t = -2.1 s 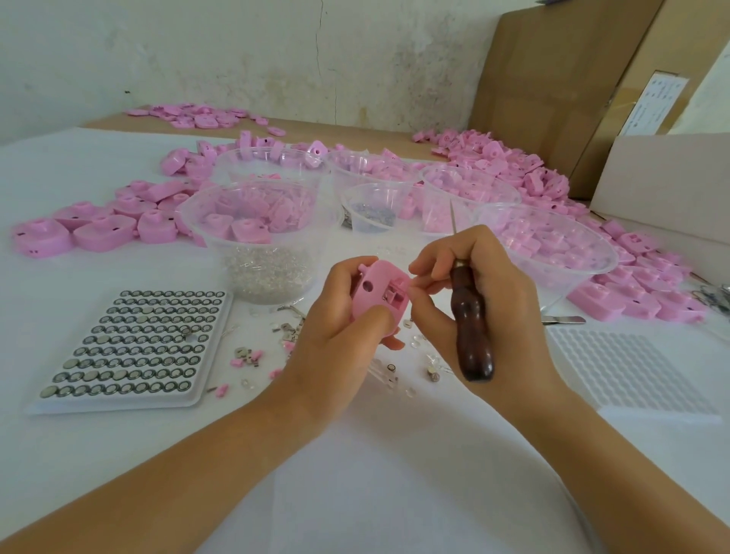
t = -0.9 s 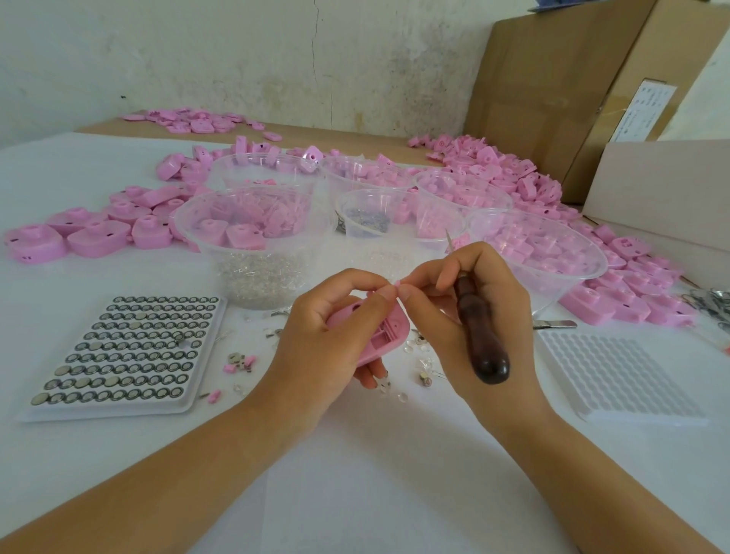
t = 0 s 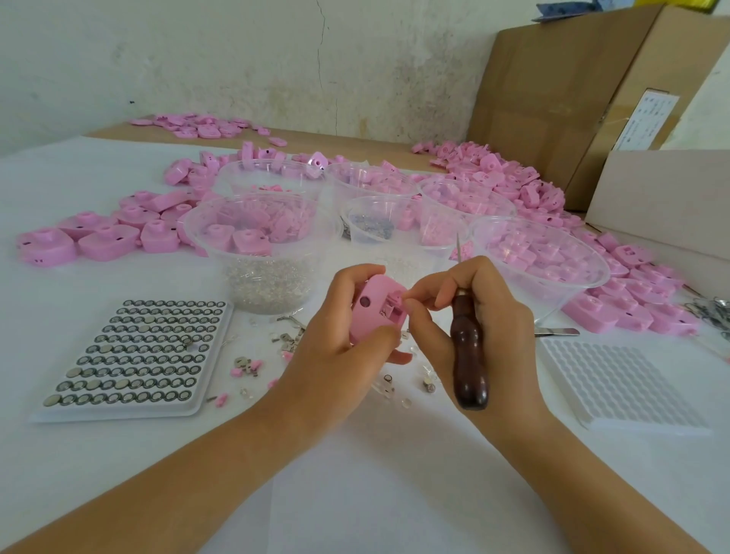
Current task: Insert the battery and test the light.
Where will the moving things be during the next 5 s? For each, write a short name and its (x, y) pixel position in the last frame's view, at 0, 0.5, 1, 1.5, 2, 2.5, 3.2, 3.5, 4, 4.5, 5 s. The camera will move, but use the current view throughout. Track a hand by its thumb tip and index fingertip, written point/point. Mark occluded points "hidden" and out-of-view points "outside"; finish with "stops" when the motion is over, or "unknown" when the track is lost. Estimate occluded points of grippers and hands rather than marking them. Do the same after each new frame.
pink toy projector shell: (378, 308) (372, 312) (357, 311) (371, 308) (378, 313) (363, 298) (380, 310) (385, 311) (376, 308) (351, 289) (374, 305)
awl with dark wooden handle: (468, 345) (478, 329) (470, 363) (471, 351) (430, 369) (459, 373) (492, 345) (456, 358) (465, 352) (437, 381) (490, 322)
silver button battery: (429, 386) (429, 386) (428, 384) (416, 313) (398, 311) (381, 294) (398, 306) (395, 305) (391, 304) (368, 283) (392, 300)
silver button battery: hidden hidden hidden (417, 380) (417, 380) (412, 378) (427, 298) (408, 304) (386, 304) (363, 284) (386, 301)
silver button battery: (388, 378) (388, 378) (388, 378) (388, 378) (388, 378) (388, 378) (388, 378) (388, 378) (388, 378) (387, 374) (418, 300)
left hand: (405, 321)/(401, 269) (403, 303)/(392, 280) (372, 297)/(370, 276) (384, 316)/(383, 274) (392, 321)/(392, 276) (376, 306)/(366, 262) (400, 320)/(384, 270) (411, 324)/(394, 273) (397, 318)/(382, 271) (365, 302)/(355, 253) (393, 320)/(380, 270)
right hand: (406, 302)/(439, 298) (404, 305)/(438, 298) (424, 386)/(437, 363) (410, 313)/(443, 310) (418, 323)/(407, 333) (408, 365)/(434, 360) (421, 299)/(460, 297) (413, 319)/(428, 311) (417, 317)/(434, 307) (400, 372)/(410, 368) (418, 307)/(453, 289)

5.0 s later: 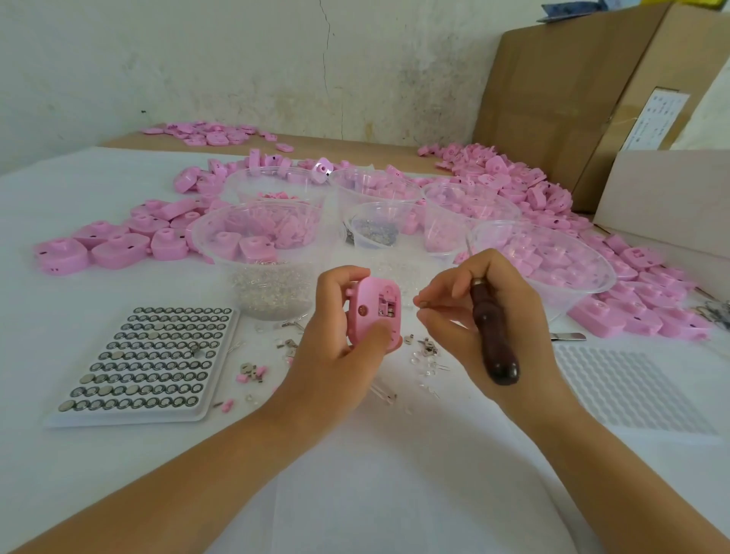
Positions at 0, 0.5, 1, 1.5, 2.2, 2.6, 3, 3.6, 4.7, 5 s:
pink toy projector shell: (375, 312) (380, 318) (374, 313) (375, 318) (384, 348) (383, 336) (408, 258) (535, 239) (461, 252) (412, 314)
awl with dark wooden handle: (490, 329) (450, 353) (445, 363) (480, 353) (452, 379) (456, 360) (538, 273) hidden outside (553, 335)
silver button battery: (419, 307) (398, 313) (390, 309) hidden hidden hidden hidden hidden hidden hidden
left hand: (394, 326)/(381, 277) (406, 325)/(391, 281) (392, 317)/(382, 283) (397, 328)/(384, 292) (387, 315)/(398, 341) (381, 301)/(394, 326) (451, 266)/(460, 270) unknown
right hand: (419, 314)/(452, 297) (411, 325)/(405, 316) (410, 324)/(415, 308) (408, 318)/(443, 318) (409, 347)/(418, 338) (392, 343)/(417, 326) (436, 287)/(472, 258) (529, 287)/(604, 218) (537, 276)/(498, 215) (454, 300)/(449, 290)

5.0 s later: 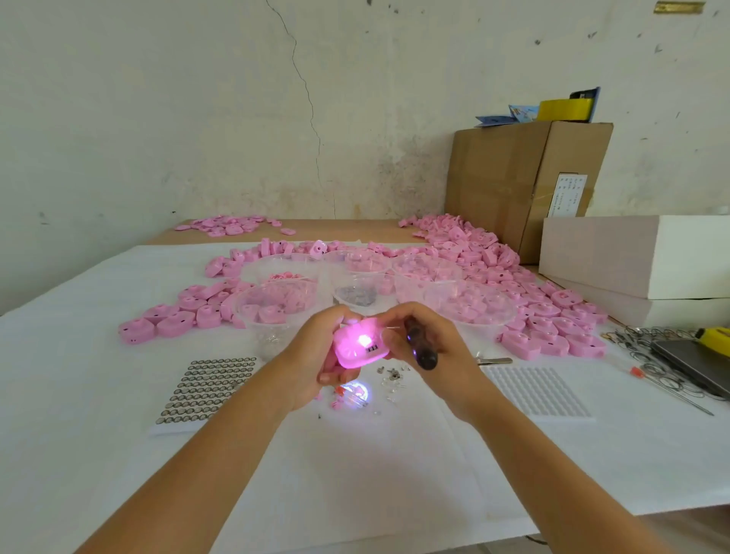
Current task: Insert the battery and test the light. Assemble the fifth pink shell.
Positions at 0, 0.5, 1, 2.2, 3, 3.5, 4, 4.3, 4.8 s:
pink toy projector shell: (363, 343) (363, 288) (363, 277) (323, 332) (331, 349) (296, 329) (298, 331) (299, 332) (311, 336)
awl with dark wooden handle: (419, 343) (423, 290) (428, 279) (359, 323) (385, 392) stops
bunch of small pink covers: hidden hidden hidden hidden hidden hidden hidden (278, 256) (357, 357)
left hand: (355, 326)/(376, 341) (381, 288)/(396, 285) (385, 277)/(386, 283) (324, 307)/(338, 330) (340, 337)/(347, 333) (304, 311)/(326, 308) unknown
right hand: (382, 332)/(379, 327) (372, 301)/(386, 279) (373, 289)/(378, 266) (334, 323)/(333, 323) (408, 266)/(391, 274) (294, 265)/(298, 271) (289, 270)/(287, 268) (285, 251)/(282, 249) (359, 373)/(357, 370)

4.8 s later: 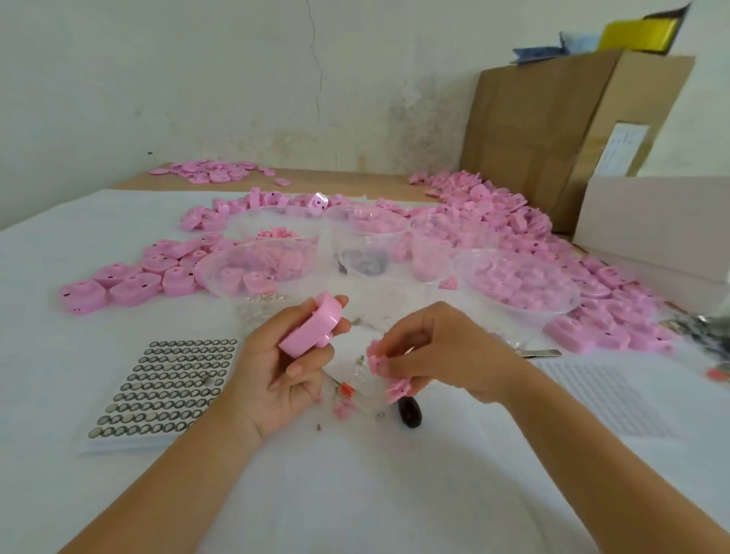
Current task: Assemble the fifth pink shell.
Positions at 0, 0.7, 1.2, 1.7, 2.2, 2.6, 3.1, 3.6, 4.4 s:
pink toy projector shell: (311, 326) (317, 319) (317, 316) (351, 328) (354, 329) (360, 335) (365, 342) (358, 348) (326, 322)
bunch of small pink covers: (384, 368) (374, 392) stops
pink battery cover: hidden (382, 343) (389, 337) (405, 313) (399, 317) (388, 330) (378, 341) (372, 347) (342, 321)
left hand: (316, 317)/(347, 306) (315, 310)/(349, 301) (314, 309)/(348, 297) (357, 338)/(369, 313) (366, 347)/(368, 308) (377, 358)/(372, 311) (383, 366)/(379, 317) (383, 353)/(379, 321) (350, 319)/(340, 296)
right hand: (376, 373)/(373, 368) (382, 344)/(382, 339) (384, 341)/(382, 337) (398, 322)/(395, 309) (394, 331)/(394, 304) (384, 325)/(391, 322) (381, 332)/(383, 337) (373, 342)/(376, 338) (319, 429)/(315, 427)

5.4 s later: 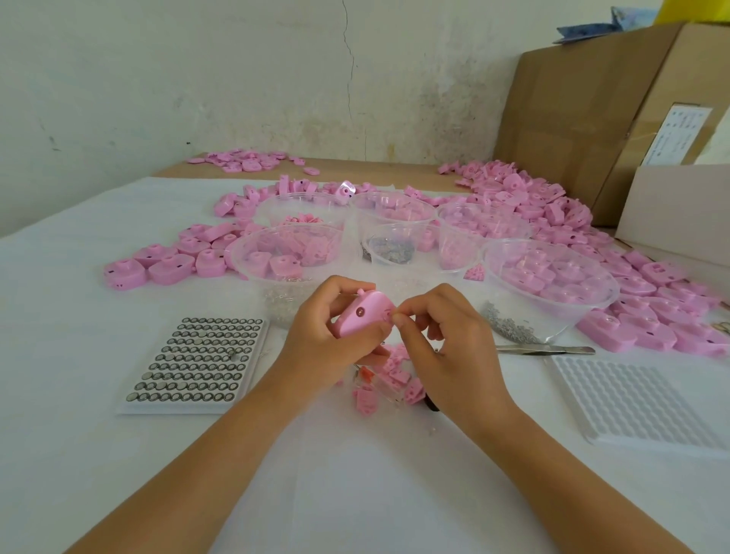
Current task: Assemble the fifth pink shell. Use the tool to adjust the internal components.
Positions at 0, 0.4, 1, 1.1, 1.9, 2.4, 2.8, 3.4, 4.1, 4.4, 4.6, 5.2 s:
pink toy projector shell: (364, 315) (364, 318) (365, 317) (365, 318) (370, 326) (364, 324) (335, 300) (307, 290) (320, 299) stops
clear and orange screwdriver: (365, 374) (365, 374) (365, 374) (365, 374) hidden hidden (364, 373) (397, 329) (438, 280) (449, 279) (428, 298) (435, 296)
pink battery cover: (383, 316) (382, 319) (382, 319) (382, 320) (385, 325) (380, 321) hidden hidden (332, 295) stops
tiny metal screw: (390, 314) (390, 318) (390, 318) (390, 319) hidden hidden hidden hidden (340, 288) (365, 287) (371, 304) (371, 305)
left hand: (388, 325)/(378, 291) (390, 328)/(379, 294) (391, 326)/(381, 299) (392, 325)/(382, 299) (399, 337)/(388, 309) (404, 334)/(385, 303) (359, 295)/(348, 267) (339, 278)/(320, 261) (343, 293)/(327, 271) stops
right hand: (396, 315)/(394, 321) (398, 317)/(394, 321) (401, 309)/(405, 320) (398, 310)/(405, 319) (400, 323)/(400, 325) (388, 326)/(392, 321) (371, 391)/(389, 384) (415, 311)/(412, 318) (475, 270)/(456, 269) (477, 265)/(466, 271) (447, 296)/(440, 300) (459, 282)/(451, 291)

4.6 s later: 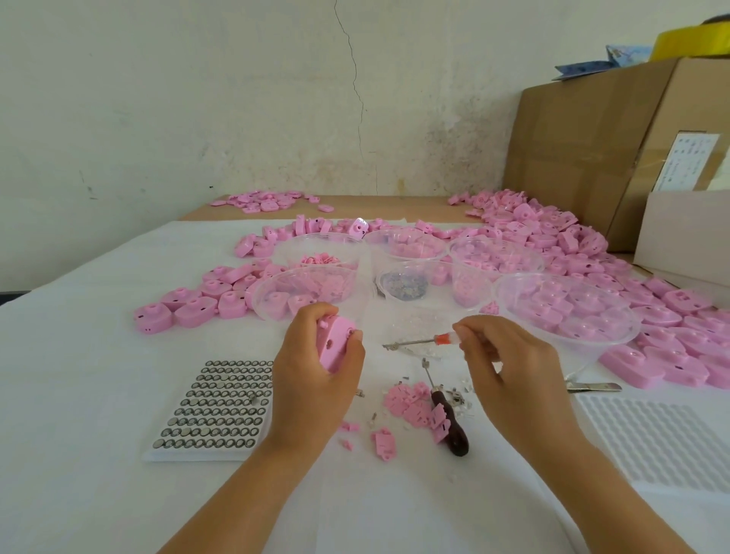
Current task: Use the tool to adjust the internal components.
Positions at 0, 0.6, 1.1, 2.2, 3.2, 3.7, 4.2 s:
clear and orange screwdriver: (443, 339) (450, 338) (448, 330) (442, 333) (429, 370) stops
tiny metal screw: (387, 346) (387, 348) (363, 335) (359, 336) hidden hidden hidden
right hand: (462, 336)/(455, 340) (472, 323)/(465, 332) (479, 319)/(466, 316) (466, 323)/(456, 318) (429, 346)/(420, 400) (419, 361)/(413, 392) (418, 361)/(417, 401)

